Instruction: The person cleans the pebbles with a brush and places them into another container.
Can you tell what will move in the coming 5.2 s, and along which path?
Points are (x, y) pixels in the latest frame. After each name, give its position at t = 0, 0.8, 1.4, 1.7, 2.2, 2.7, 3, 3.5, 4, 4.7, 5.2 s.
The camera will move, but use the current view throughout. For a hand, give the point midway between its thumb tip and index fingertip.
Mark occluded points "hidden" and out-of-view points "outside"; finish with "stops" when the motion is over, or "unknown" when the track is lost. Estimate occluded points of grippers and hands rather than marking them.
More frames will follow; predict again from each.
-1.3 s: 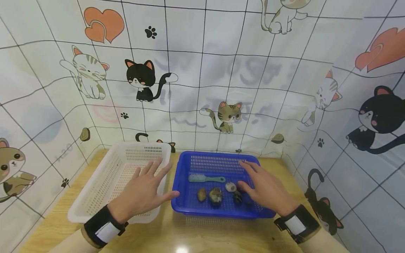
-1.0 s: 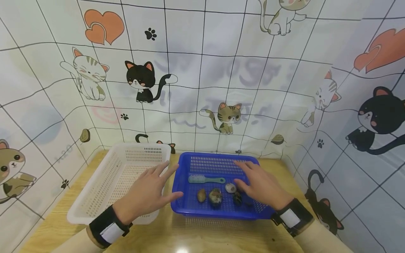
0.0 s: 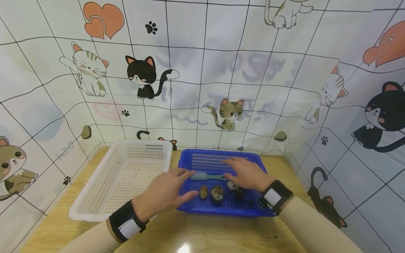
green scrub brush with white bristles: (208, 176) (208, 176) hidden hidden hidden hidden (209, 179) (210, 180) (213, 171) (225, 164) (230, 159)
left hand: (199, 183) (210, 184) (217, 184) (218, 185) (219, 187) (215, 186) (213, 182) (209, 179) (206, 175) (212, 174) (217, 175)
right hand: (225, 169) (217, 172) (211, 175) (211, 177) (212, 179) (216, 179) (217, 179) (218, 180) (223, 175) (232, 167) (235, 164)

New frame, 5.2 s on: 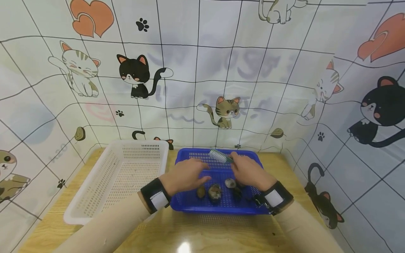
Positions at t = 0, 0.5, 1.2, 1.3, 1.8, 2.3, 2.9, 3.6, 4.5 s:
green scrub brush with white bristles: (226, 158) (230, 158) (236, 156) (237, 156) (239, 154) (238, 155) stops
large mottled brown-gray pebble: (215, 192) (215, 192) (215, 192) (215, 192) (215, 192) (215, 192) (217, 190) (219, 192) (218, 176)
left hand: (214, 175) (217, 175) (218, 176) (218, 176) (220, 178) (221, 186) (220, 196) (221, 199) (222, 181)
right hand: (232, 163) (237, 163) (243, 161) (244, 161) (246, 160) (246, 162) stops

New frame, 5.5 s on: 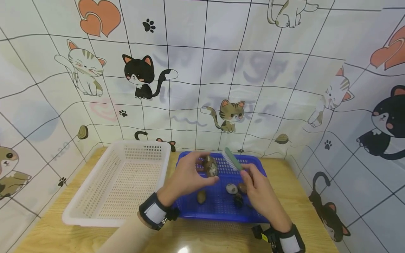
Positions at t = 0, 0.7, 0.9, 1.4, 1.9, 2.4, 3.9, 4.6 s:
green scrub brush with white bristles: (237, 164) (233, 166) (231, 166) (227, 169) (223, 172) (219, 172) stops
left hand: (216, 166) (211, 169) stops
right hand: (243, 170) (239, 170) (237, 168) (235, 169) (229, 173) (226, 173) stops

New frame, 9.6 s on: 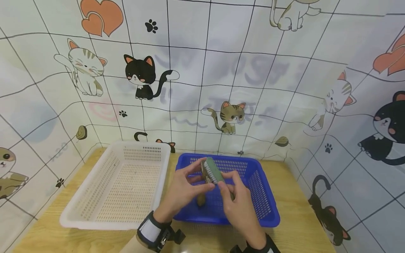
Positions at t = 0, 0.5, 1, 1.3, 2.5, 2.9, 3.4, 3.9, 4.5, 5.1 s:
right hand: (222, 179) (227, 178) (227, 178) (226, 180) (225, 180) (227, 178) (226, 178) (226, 180) (227, 180) (230, 177)

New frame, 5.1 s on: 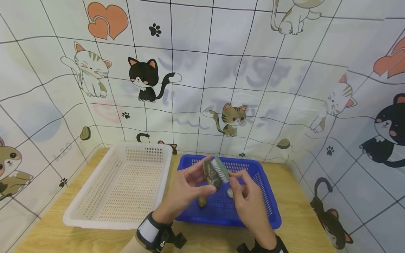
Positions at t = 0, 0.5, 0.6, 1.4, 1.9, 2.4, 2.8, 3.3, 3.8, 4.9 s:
large mottled brown-gray pebble: (211, 175) (214, 180) (215, 179) (207, 174) (203, 174) (207, 175) (208, 177) (207, 176) (204, 174) (207, 176)

